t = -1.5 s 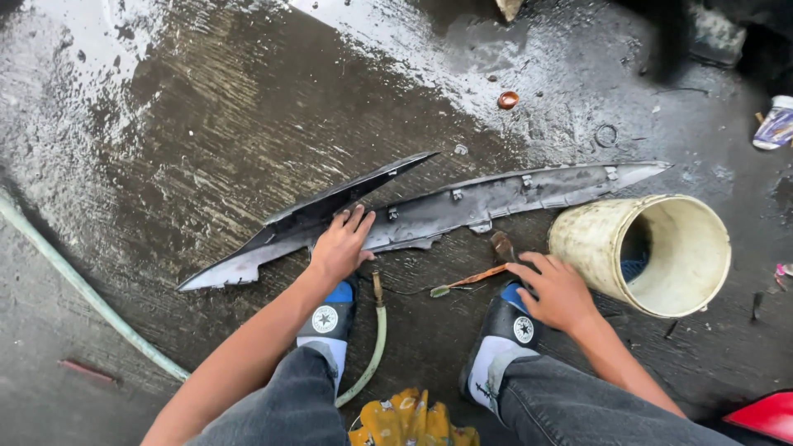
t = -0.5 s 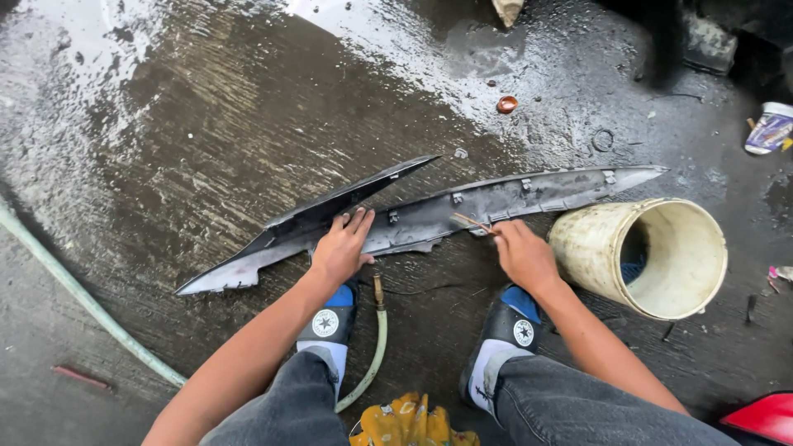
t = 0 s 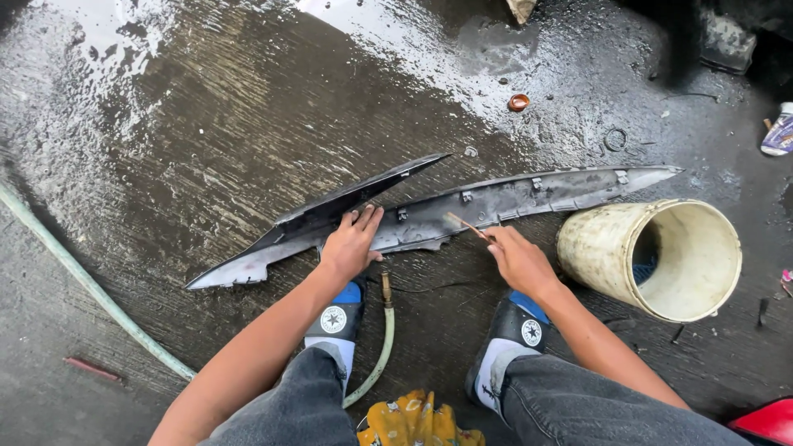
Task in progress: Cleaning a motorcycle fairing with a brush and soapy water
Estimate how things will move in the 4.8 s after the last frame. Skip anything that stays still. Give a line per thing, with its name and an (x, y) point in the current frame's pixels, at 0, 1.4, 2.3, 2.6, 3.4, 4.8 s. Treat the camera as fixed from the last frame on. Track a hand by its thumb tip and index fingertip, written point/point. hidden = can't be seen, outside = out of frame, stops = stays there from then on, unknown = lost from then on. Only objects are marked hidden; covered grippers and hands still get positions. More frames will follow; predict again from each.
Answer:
orange toothbrush: (475, 229) (439, 242) (443, 244) (457, 238) (495, 212) (507, 208)
right hand: (493, 251)/(485, 235) (461, 246)/(452, 247) (464, 255)/(455, 253) (479, 248)/(470, 244) (507, 229)/(505, 225) (517, 230)/(516, 226)

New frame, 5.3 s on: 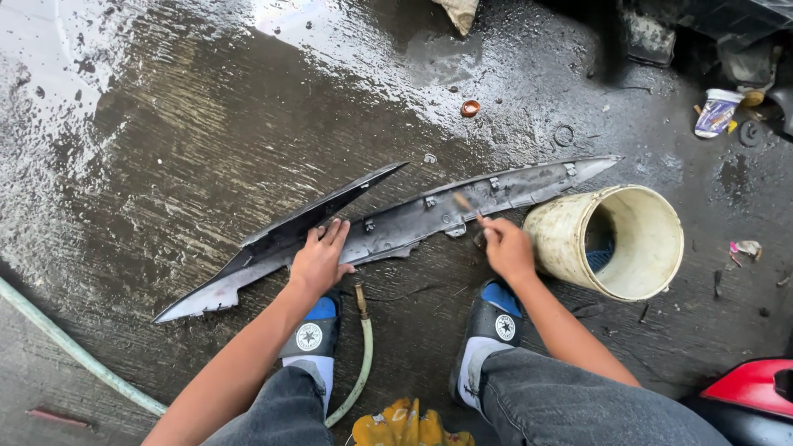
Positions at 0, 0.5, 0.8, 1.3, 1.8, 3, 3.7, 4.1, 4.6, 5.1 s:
orange toothbrush: (475, 213) (470, 210) (471, 209) (434, 209) (477, 202) (467, 236) (400, 251) (394, 244) (462, 209) (384, 225)
left hand: (349, 272)/(344, 221) (350, 273)/(345, 222) (350, 273)/(345, 222) (351, 271)/(344, 220) (353, 274)/(347, 222) (353, 273)/(347, 223) (352, 270)/(346, 220) (349, 270)/(344, 218) (342, 266)/(332, 229) (334, 252)/(332, 218)
right hand: (488, 234)/(485, 229) (481, 231)/(477, 226) (483, 230)/(480, 224) (452, 222)/(447, 219) (492, 219)/(488, 214) (484, 249)/(483, 245) (418, 256)/(413, 254) (414, 252)/(408, 249) (488, 208)/(479, 205) (400, 245)/(399, 238)

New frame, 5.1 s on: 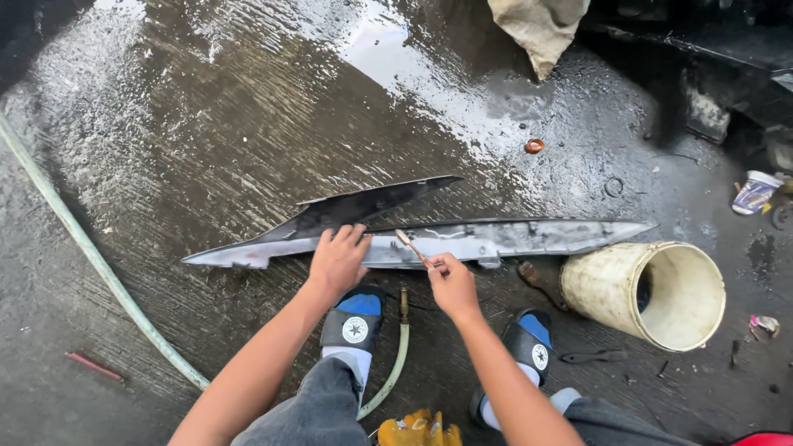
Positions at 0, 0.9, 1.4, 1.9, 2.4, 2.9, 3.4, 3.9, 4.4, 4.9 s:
long black plastic motorcycle fairing: (406, 243) (368, 246) stops
orange toothbrush: (416, 251) (465, 253) (453, 249) (469, 247) (457, 262) (482, 255) (506, 245) (510, 245) (523, 243) (524, 239)
left hand: (362, 269)/(367, 237) (390, 282)/(386, 246) (393, 283)/(385, 251) stops
right hand: (429, 274)/(428, 266) (473, 279)/(469, 273) (458, 271)/(456, 266) (473, 270)/(470, 263) (468, 281)/(464, 275) (504, 265)/(498, 263) (528, 248)/(524, 247) (529, 249)/(526, 248) (543, 250)/(539, 248) (543, 252)/(538, 247)

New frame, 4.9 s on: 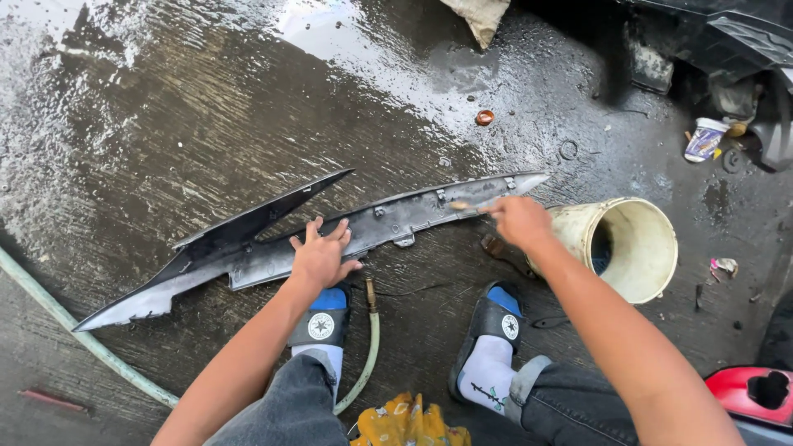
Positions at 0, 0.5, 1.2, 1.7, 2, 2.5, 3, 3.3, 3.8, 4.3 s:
orange toothbrush: (480, 207) (498, 198) (485, 198) (453, 214) (455, 203) (447, 202) (441, 207) (451, 212) (493, 193) (508, 195)
right hand: (498, 217)/(493, 213) (511, 213)/(505, 209) (494, 214)/(490, 211) (473, 223)/(466, 220) (474, 210)/(469, 209) (462, 216)/(460, 212) (452, 225)/(448, 222) (468, 225)/(461, 221) (509, 205)/(503, 201) (512, 214)/(510, 209)

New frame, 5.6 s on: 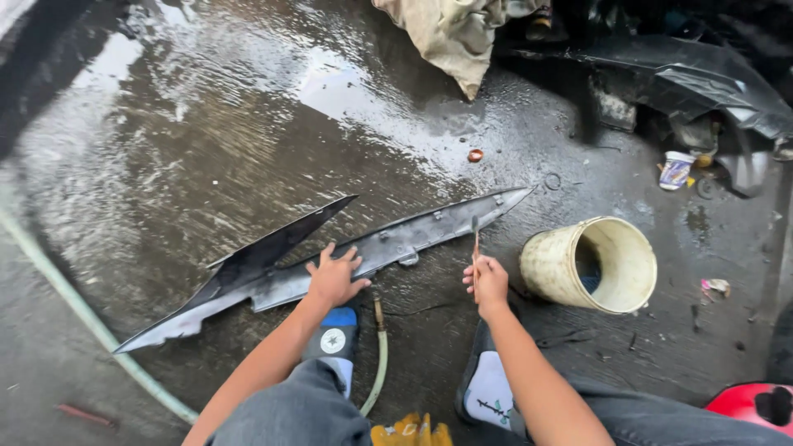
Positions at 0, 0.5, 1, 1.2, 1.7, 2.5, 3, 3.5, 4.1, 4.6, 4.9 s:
long black plastic motorcycle fairing: (342, 258) (342, 258) (342, 258) (342, 258) (342, 258) (342, 258) (294, 270) (291, 258) (263, 245) stops
orange toothbrush: (476, 258) (430, 305) stops
pale green hose with brass nozzle: (383, 348) (381, 326) (403, 321) (370, 317) (328, 323) (317, 298) (289, 306) (277, 335) (269, 349) (360, 311) (389, 300)
left hand: (365, 284)/(360, 261) (253, 188)/(241, 163) (364, 240)/(344, 230) (359, 272)/(362, 272) (284, 282)/(291, 289) (311, 251)/(306, 248) (258, 279)/(252, 288) (258, 264)/(253, 262) (249, 254)/(241, 249) (240, 248)/(222, 241) (233, 248)/(218, 243)
right hand: (479, 263)/(474, 260) (358, 312)/(381, 296) (389, 293)/(397, 276) (369, 307)/(367, 283) (327, 301)/(322, 285) (321, 287)/(322, 266) (292, 291)/(290, 272) (282, 314)/(278, 292) (273, 328)/(268, 300) (348, 290)/(356, 268) (380, 276)/(387, 258)

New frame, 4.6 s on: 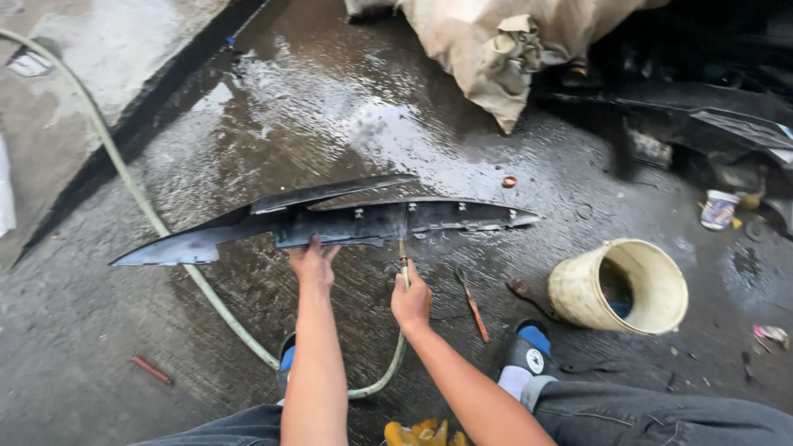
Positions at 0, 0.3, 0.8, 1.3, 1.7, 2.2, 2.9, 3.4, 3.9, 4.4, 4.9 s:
long black plastic motorcycle fairing: (341, 222) (337, 221) (340, 217) (344, 216) (344, 215) (348, 217) (352, 230) (355, 229) (370, 227) (369, 226) (367, 239)
pale green hose with brass nozzle: (406, 278) (432, 280) (434, 255) (499, 249) (518, 258) (492, 257) (362, 269) (427, 267) (505, 268) (497, 273) (451, 292)
left hand: (316, 237)/(303, 230) (310, 237)/(300, 231) (308, 234)/(299, 230) (309, 235)/(300, 230) (309, 234)/(297, 227) (314, 234)/(302, 228) (330, 246)/(322, 240) (335, 247)/(321, 240) (342, 246)/(329, 238) (338, 244)/(327, 237) (343, 256)/(330, 252)
right hand: (400, 277)/(408, 262) (429, 273)/(437, 261) (421, 253)/(426, 239) (492, 242)/(503, 236) (513, 245)/(525, 243) (485, 250)/(493, 244) (356, 277)/(352, 259) (421, 265)/(425, 254) (499, 259)/(506, 254) (498, 267)/(497, 266) (453, 281)/(447, 289)

